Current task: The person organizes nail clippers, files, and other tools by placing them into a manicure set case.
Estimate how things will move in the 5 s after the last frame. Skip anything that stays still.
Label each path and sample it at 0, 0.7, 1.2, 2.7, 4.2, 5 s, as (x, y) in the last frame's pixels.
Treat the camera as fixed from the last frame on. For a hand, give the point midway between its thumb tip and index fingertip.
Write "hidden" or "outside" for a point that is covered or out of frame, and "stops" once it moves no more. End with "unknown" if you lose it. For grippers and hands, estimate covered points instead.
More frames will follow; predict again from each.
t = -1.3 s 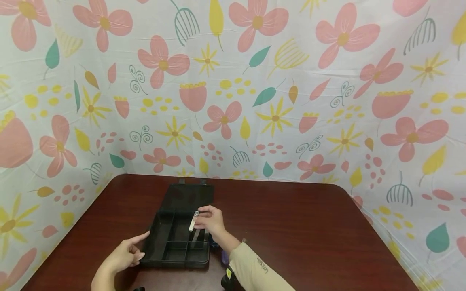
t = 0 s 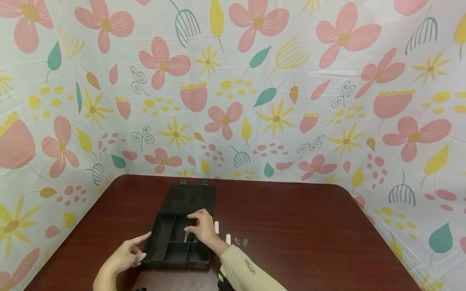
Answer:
right hand: (194, 222) (198, 219) (207, 219) (246, 229) (252, 245) (252, 245)

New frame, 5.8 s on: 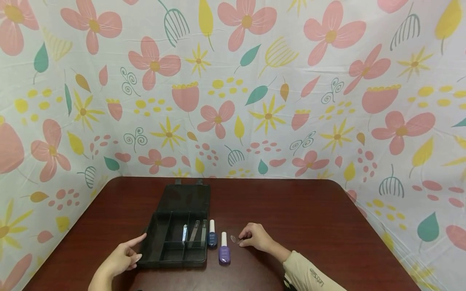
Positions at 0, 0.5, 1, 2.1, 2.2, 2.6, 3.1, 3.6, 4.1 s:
clear false nail tip: (239, 240) (238, 236) (233, 229) (199, 233) (193, 234) (180, 237) (179, 245) (177, 258) (177, 258)
right hand: (247, 242) (246, 236) (242, 229) (208, 234) (204, 235) (189, 239) (184, 244) (191, 239) (206, 234)

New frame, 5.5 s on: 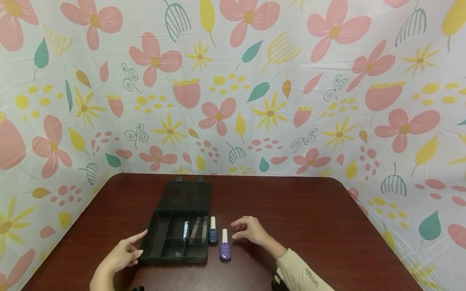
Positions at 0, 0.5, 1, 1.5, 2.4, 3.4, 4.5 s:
clear false nail tip: (234, 236) (234, 236) (234, 236) (234, 236) (234, 231) (220, 224) (190, 235)
right hand: (239, 231) (239, 235) (239, 236) (239, 237) (239, 231) (226, 225) (196, 235)

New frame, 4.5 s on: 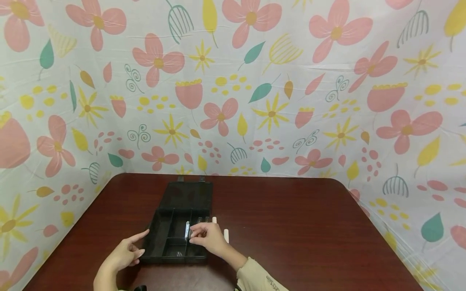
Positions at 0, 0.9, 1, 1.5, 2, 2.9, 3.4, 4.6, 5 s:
clear false nail tip: (191, 234) (176, 244) (175, 244) (172, 253) stops
purple nail polish bottle: (226, 238) (226, 238) (226, 238) (226, 238) (226, 238) (226, 238) (226, 238) (226, 238) (226, 249)
right hand: (198, 234) (182, 244) (181, 245) (183, 243) (192, 239) (209, 236) (219, 235) (232, 243) (232, 244)

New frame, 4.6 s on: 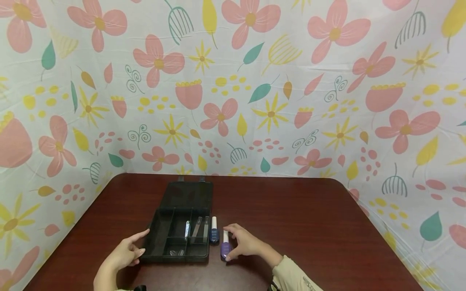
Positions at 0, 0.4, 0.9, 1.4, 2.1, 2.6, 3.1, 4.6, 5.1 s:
purple nail polish bottle: (226, 247) (226, 246) (225, 246) (227, 237) (224, 226) (219, 225) (213, 222) (189, 217) (182, 213)
right hand: (232, 242) (231, 243) (230, 244) (233, 234) (227, 229) (224, 222) (221, 220) (203, 211) (196, 206)

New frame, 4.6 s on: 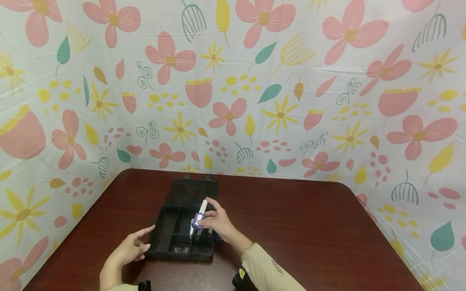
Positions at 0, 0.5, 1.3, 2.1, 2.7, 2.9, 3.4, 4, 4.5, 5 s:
purple nail polish bottle: (199, 217) (193, 212) (180, 212) (169, 215) (168, 216) (168, 217) (166, 219) (164, 222) stops
right hand: (210, 210) (203, 205) (191, 203) (177, 207) (176, 208) (178, 207) (178, 209) (175, 212) (176, 213) (182, 212)

